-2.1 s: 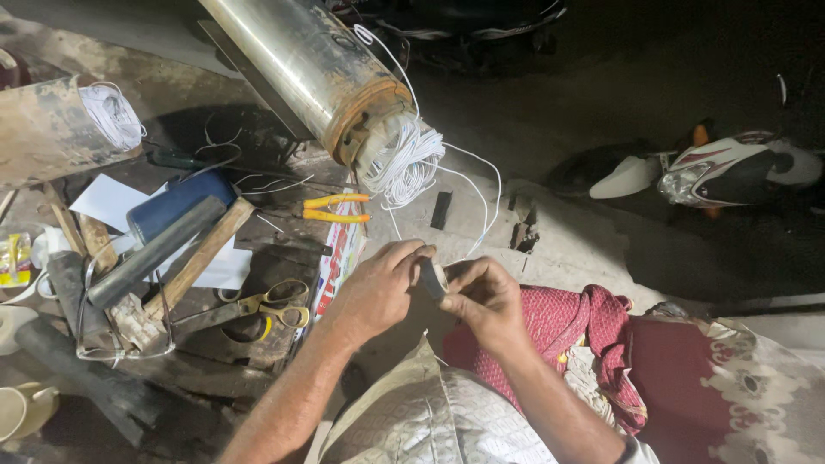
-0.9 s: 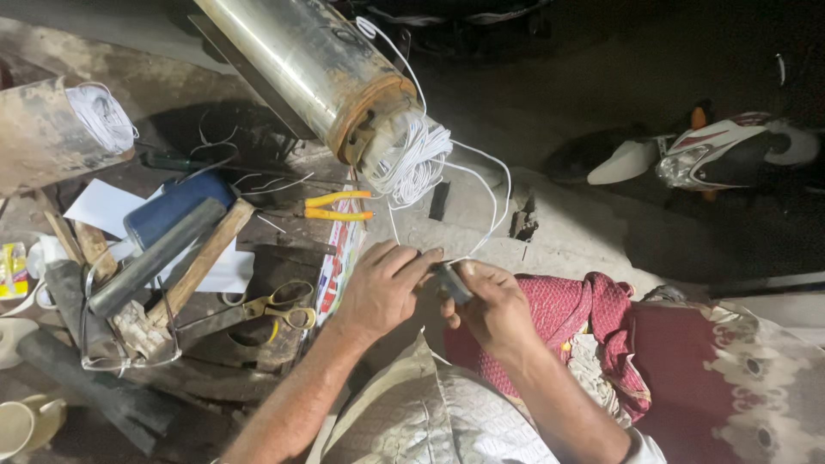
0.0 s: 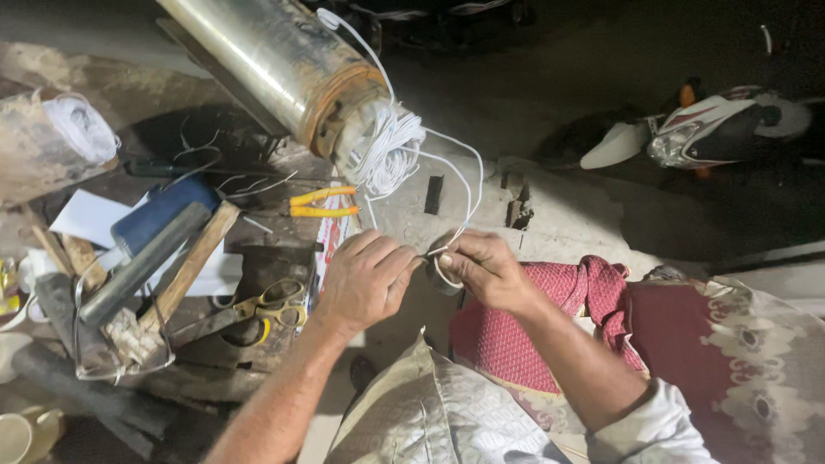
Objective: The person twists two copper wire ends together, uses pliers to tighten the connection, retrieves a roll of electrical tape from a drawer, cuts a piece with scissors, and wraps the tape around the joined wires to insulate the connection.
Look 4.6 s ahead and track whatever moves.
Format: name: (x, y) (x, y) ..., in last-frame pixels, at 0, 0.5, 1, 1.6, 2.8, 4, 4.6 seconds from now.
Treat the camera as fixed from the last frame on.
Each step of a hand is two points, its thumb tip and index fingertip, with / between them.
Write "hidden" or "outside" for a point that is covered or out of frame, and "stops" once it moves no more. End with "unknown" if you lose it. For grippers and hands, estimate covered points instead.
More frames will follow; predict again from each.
black electrical tape roll: (445, 272) (427, 225) (444, 265) (433, 229) (447, 259) (461, 275) (423, 250)
joined white lead wires: (446, 247) (447, 240) (445, 242) (452, 231) (453, 243) (452, 244) (450, 232)
right hand: (440, 259)/(434, 262) (430, 244)/(440, 217) (443, 251)/(434, 253) (423, 217)/(415, 208) (451, 255)/(433, 242) (463, 246)/(447, 258) (428, 240)/(410, 242)

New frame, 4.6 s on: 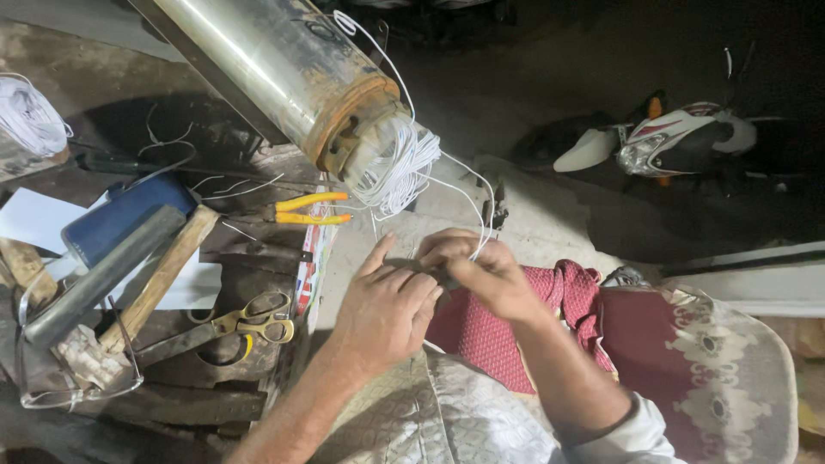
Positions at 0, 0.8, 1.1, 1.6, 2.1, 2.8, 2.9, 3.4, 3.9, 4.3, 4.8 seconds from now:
black electrical tape roll: (445, 275) (442, 268) (453, 266) (473, 271) (457, 257) (456, 239) (469, 226) (468, 247) (469, 253) (484, 275) (502, 271)
joined white lead wires: (473, 256) (466, 266) (480, 251) (477, 250) (485, 239) (485, 244) (488, 239) (482, 251) (482, 252) (479, 264) (483, 265)
left hand: (436, 291)/(428, 288) (437, 294)/(436, 283) (453, 287)/(440, 291) (449, 285)/(447, 267) (454, 279)/(450, 276) (468, 283)/(458, 274) (469, 272)/(455, 274) (472, 274)/(461, 276) (470, 281)/(454, 286) (474, 283)/(455, 286) (475, 286)/(475, 240)
right hand: (451, 265)/(430, 265) (458, 282)/(455, 237) (459, 264)/(436, 263) (509, 258)/(475, 256) (469, 253)/(447, 253) (463, 252)/(471, 227) (456, 237)/(463, 211) (490, 226)/(485, 208) (468, 226)/(467, 215) (475, 300)/(494, 285) (523, 282)/(512, 270)

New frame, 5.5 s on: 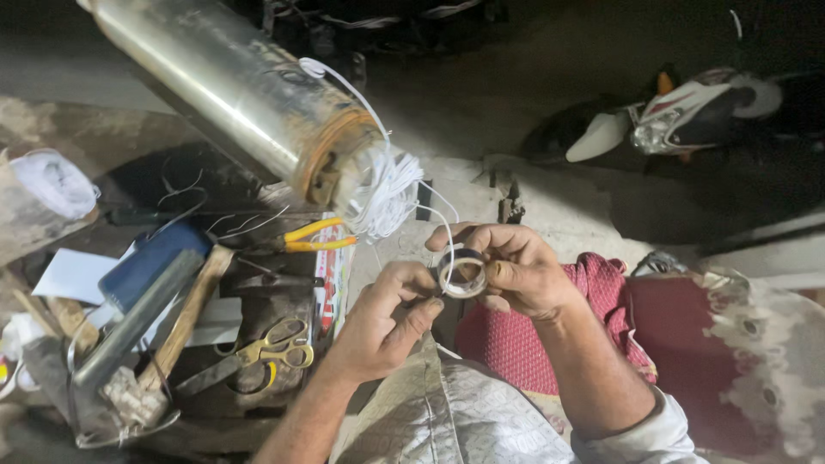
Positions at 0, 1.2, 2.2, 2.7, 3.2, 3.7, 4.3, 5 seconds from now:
black electrical tape roll: (462, 273) (409, 283) (418, 295) (412, 296) (437, 317) (405, 281) (402, 277) (436, 284)
joined white lead wires: (447, 280) (444, 290) (437, 271) (429, 282) (429, 291) (431, 281) (425, 281) (445, 271)
left hand: (435, 308)/(427, 289) (429, 305)/(437, 276) (432, 314)/(420, 276) (426, 311)/(407, 284) (431, 346)/(421, 297) (403, 290)/(355, 255) (419, 291)/(414, 292) (394, 304)/(399, 288)
right hand: (497, 268)/(477, 267) (446, 290)/(447, 278) (457, 282)/(433, 279) (439, 297)/(430, 279) (445, 289)/(443, 278) (447, 292)/(439, 277) (447, 296)/(434, 280) (460, 274)/(443, 272)

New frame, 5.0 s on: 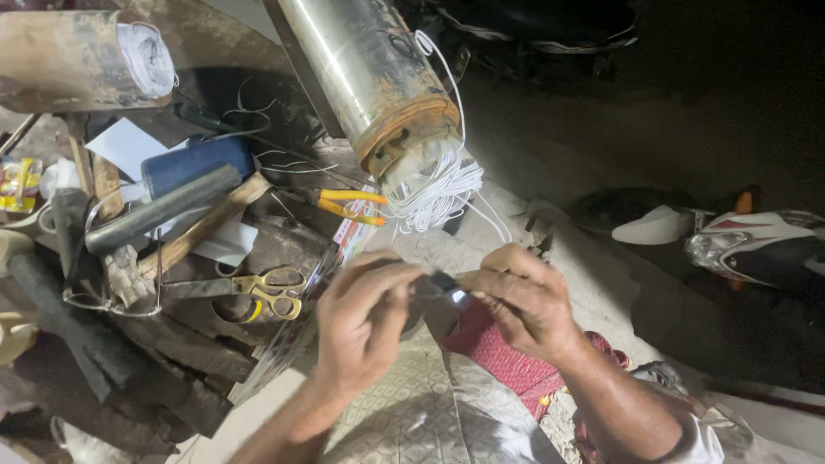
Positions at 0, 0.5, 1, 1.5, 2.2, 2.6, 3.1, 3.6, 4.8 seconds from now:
black electrical tape roll: (449, 289) (467, 307) (449, 315) (422, 317) (421, 301) (437, 322) (428, 325) (425, 321) (402, 334)
joined white lead wires: (462, 280) (447, 295) (462, 294) (421, 307) (439, 304) (424, 310) (444, 316) (414, 304) (406, 311)
left hand: (402, 292)/(413, 279) (456, 308)/(463, 275) (448, 304)/(462, 314) (415, 316)/(446, 275) (422, 295)/(445, 324) (426, 316)/(440, 291) (423, 314)/(439, 342) (411, 314)/(420, 291) (402, 317)/(416, 331)
right hand: (474, 288)/(460, 280) (480, 293)/(474, 282) (484, 298)/(462, 289) (442, 299)/(456, 299) (437, 310)/(441, 291) (459, 304)/(459, 288) (442, 332)/(450, 307) (442, 309)/(446, 286) (446, 320)/(417, 309)

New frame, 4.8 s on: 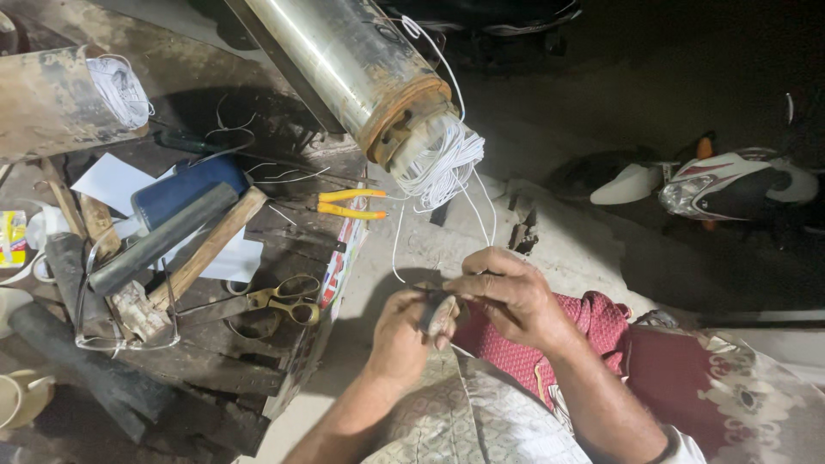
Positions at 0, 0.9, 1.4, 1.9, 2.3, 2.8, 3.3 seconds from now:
black electrical tape roll: (437, 314) (429, 303) (452, 255) (447, 290) (452, 305) (458, 273) (464, 317)
joined white lead wires: (438, 290) (448, 282) (435, 275) (442, 280) (443, 280) (452, 288) (458, 290)
left hand: (435, 298)/(450, 309) (427, 289)/(442, 299) (436, 302)/(443, 228) (444, 289)/(459, 264) (450, 299)/(456, 313) (460, 299)/(453, 232) (448, 313)/(458, 314)
right hand: (477, 292)/(450, 285) (472, 291)/(451, 278) (454, 285)/(469, 281) (463, 275)/(476, 272) (484, 292)/(464, 279) (470, 272)/(483, 278) (496, 299)/(472, 281)

